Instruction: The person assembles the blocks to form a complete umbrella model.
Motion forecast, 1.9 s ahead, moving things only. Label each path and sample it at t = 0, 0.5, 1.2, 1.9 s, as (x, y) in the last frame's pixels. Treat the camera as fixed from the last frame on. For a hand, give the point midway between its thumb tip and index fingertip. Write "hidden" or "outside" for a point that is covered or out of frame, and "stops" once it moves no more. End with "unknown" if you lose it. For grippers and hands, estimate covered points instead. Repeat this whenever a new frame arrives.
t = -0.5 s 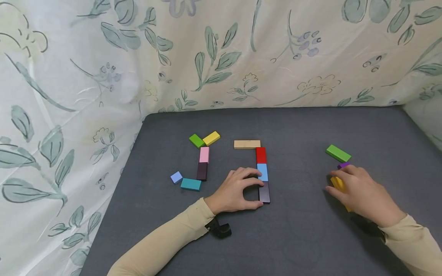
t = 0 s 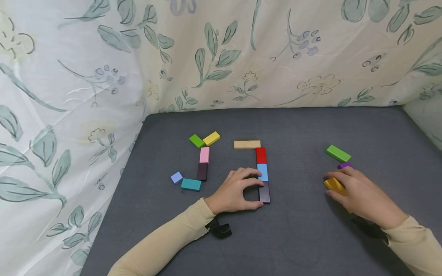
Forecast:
long yellow block: (337, 186) (332, 190) (311, 163) hidden
right hand: (328, 187) (326, 188) (308, 165) unknown

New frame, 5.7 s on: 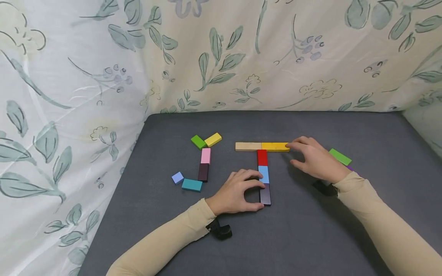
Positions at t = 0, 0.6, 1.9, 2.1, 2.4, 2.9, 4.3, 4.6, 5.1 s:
purple block: (349, 169) hidden (351, 177) (348, 177) (346, 179) (347, 171) (298, 141) stops
right hand: (292, 155) (320, 167) (346, 177) (343, 179) (343, 180) (343, 174) (297, 144) (294, 144) (293, 144)

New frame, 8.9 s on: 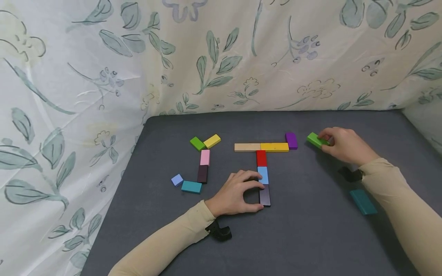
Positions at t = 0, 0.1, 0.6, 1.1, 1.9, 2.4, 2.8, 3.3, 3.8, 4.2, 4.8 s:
green block: (317, 141) (313, 137) (294, 126) (284, 124) stops
right hand: (323, 143) (319, 140) (300, 128) (289, 124) (286, 127) (286, 128) (286, 128) (287, 129) (286, 129) (287, 128) (290, 128)

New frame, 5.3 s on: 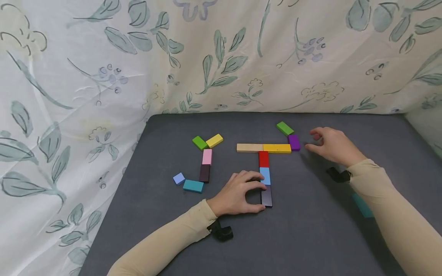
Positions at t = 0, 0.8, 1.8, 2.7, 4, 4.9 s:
teal block: (363, 205) (363, 205) (368, 202) (358, 189) (281, 115) (267, 119)
right hand: (310, 141) (337, 169) (371, 203) (360, 189) (285, 117) (271, 119)

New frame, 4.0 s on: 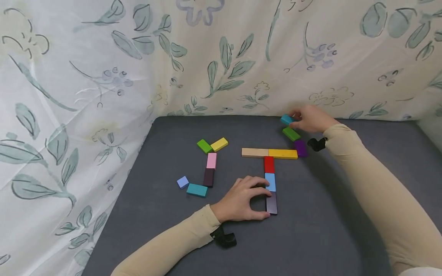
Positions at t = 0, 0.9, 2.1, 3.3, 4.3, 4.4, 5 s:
teal block: (288, 120) (273, 123) stops
right hand: (291, 121) (277, 123) (280, 126) (278, 128) (265, 163) stops

